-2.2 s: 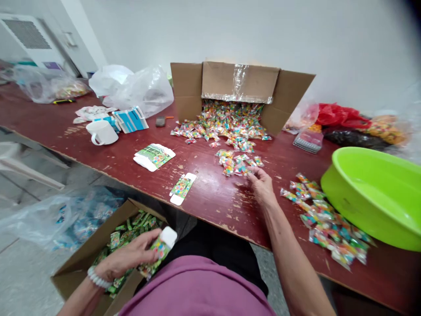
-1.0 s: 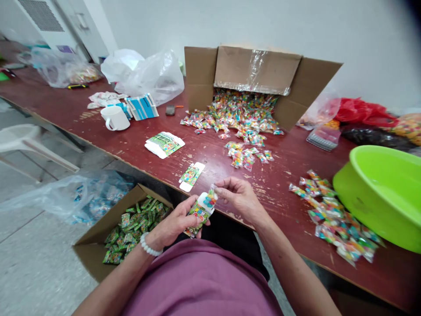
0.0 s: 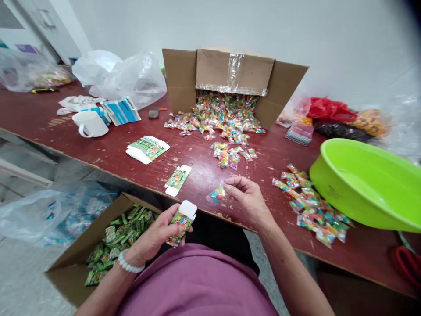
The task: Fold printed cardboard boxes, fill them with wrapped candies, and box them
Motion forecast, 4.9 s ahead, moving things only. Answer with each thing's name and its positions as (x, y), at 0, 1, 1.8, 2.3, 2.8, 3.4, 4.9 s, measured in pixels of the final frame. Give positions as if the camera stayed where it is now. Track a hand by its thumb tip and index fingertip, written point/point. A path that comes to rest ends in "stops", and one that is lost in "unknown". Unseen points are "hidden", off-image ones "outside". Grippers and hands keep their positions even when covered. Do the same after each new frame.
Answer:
green printed candy box: (181, 224) (173, 222) (190, 215) (193, 218) (184, 219) (180, 224) (178, 224)
wrapped colorful candy: hidden (246, 155) (212, 190) (207, 202) (194, 207) hidden hidden
left hand: (187, 228)/(190, 217) (183, 220)/(183, 208) (197, 220)/(199, 207) (198, 225)/(202, 210) (178, 205)/(195, 209) (183, 204)/(193, 211) (176, 199)/(184, 203)
right hand: (224, 185)/(226, 185) (245, 155)/(245, 156) (214, 187)/(214, 179) (209, 197)/(203, 193) (203, 196)/(199, 187) (190, 207)/(187, 200) (177, 237)/(171, 209)

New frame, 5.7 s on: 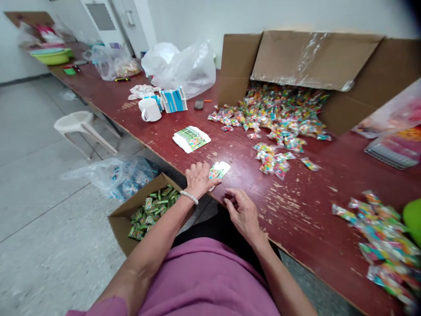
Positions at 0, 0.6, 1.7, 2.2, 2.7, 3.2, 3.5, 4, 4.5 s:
green printed candy box: (216, 173) (223, 212) (229, 205) (230, 217) (227, 221) (222, 223) (219, 225) (216, 215) (202, 230)
left hand: (222, 181)/(211, 172) (231, 220)/(238, 219) (231, 206)/(217, 180) (231, 206)/(226, 197) (230, 201)/(233, 198) (224, 196)/(236, 207) (222, 195)/(233, 202) (220, 194)/(223, 192) (203, 216)/(204, 220)
right hand: (228, 200)/(225, 192) (235, 191)/(232, 185) (235, 196)/(235, 185) (235, 197)/(234, 196) (234, 202)/(231, 203) (231, 206)/(229, 206) (229, 215)/(223, 216) (230, 201)/(227, 188) (283, 173)/(281, 171)

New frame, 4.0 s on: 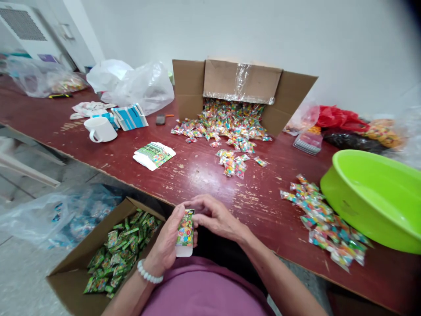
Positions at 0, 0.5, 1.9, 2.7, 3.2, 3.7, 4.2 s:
green printed candy box: (185, 231) (174, 252) (185, 236) stops
left hand: (187, 208)/(192, 204) (174, 236)/(176, 240) (185, 214)/(197, 221) (185, 220)/(192, 215) (183, 209)/(193, 214) (192, 214)/(200, 209) (187, 213)/(194, 209)
right hand: (197, 213)/(193, 200) (241, 174)/(240, 173) (202, 211)/(199, 203) (188, 225)/(189, 218) (191, 227)/(186, 228) (190, 221)/(190, 221) (185, 243)/(185, 221)

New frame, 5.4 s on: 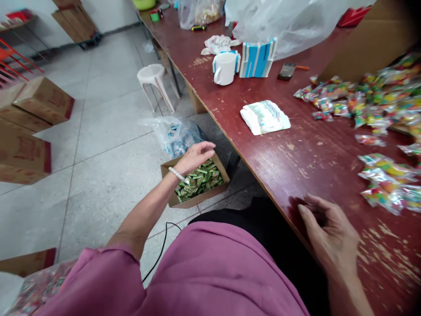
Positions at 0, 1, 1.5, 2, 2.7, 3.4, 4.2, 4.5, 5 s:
green printed candy box: (268, 117) (284, 155) (314, 253) (314, 236) (326, 248) (306, 233) (308, 242) (307, 244) (307, 249)
left hand: (213, 154)/(214, 149) (280, 159)/(272, 157) (321, 271)/(315, 267) (334, 272)/(311, 251) (332, 265)/(327, 248) (328, 254)/(309, 238) (308, 225)/(301, 211) (316, 228)/(305, 208) (316, 212)/(312, 240)
right hand: (300, 207)/(305, 197) (321, 201)/(326, 188) (328, 221)/(311, 204) (337, 238)/(332, 204) (341, 224)/(312, 204) (322, 231)/(296, 213) (324, 220)/(310, 215) (324, 227)/(317, 215) (331, 230)/(318, 225)

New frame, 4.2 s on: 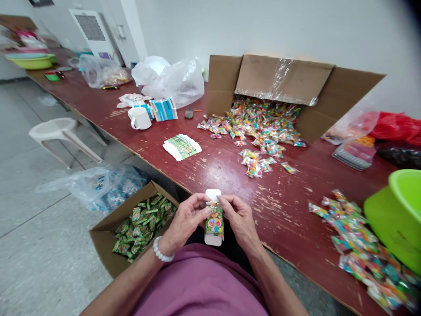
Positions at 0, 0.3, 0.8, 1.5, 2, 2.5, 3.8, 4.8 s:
green printed candy box: (214, 219) (211, 222) (209, 224) (206, 247) (199, 223) (194, 208) (221, 199) (208, 193)
wrapped colorful candy: (288, 168) (288, 168) (288, 168) (288, 168) (289, 164) (279, 163) hidden hidden
left hand: (213, 209)/(212, 202) (215, 208)/(211, 199) (209, 198)/(221, 218) (208, 213)/(222, 226) unknown
right hand: (219, 201)/(216, 202) (219, 205)/(218, 200) (218, 205)/(216, 206) (211, 232)/(208, 226) (290, 163)/(287, 163) (282, 162)/(280, 164) (230, 185)/(225, 185) (206, 214)/(209, 179)

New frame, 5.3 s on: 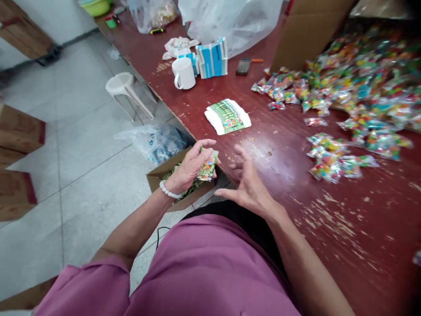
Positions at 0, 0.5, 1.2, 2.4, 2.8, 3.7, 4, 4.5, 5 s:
green printed candy box: (230, 117) (230, 117) (232, 118) (249, 157) (259, 195) (274, 183) (274, 183) (270, 195) (261, 195)
left hand: (216, 150)/(216, 144) (173, 171)/(172, 172) (238, 117)/(228, 102) (252, 156)/(242, 152) (275, 204)/(283, 211) (283, 188)/(277, 174) (280, 185)/(271, 163) (283, 186)/(274, 181) (272, 167)/(284, 182)

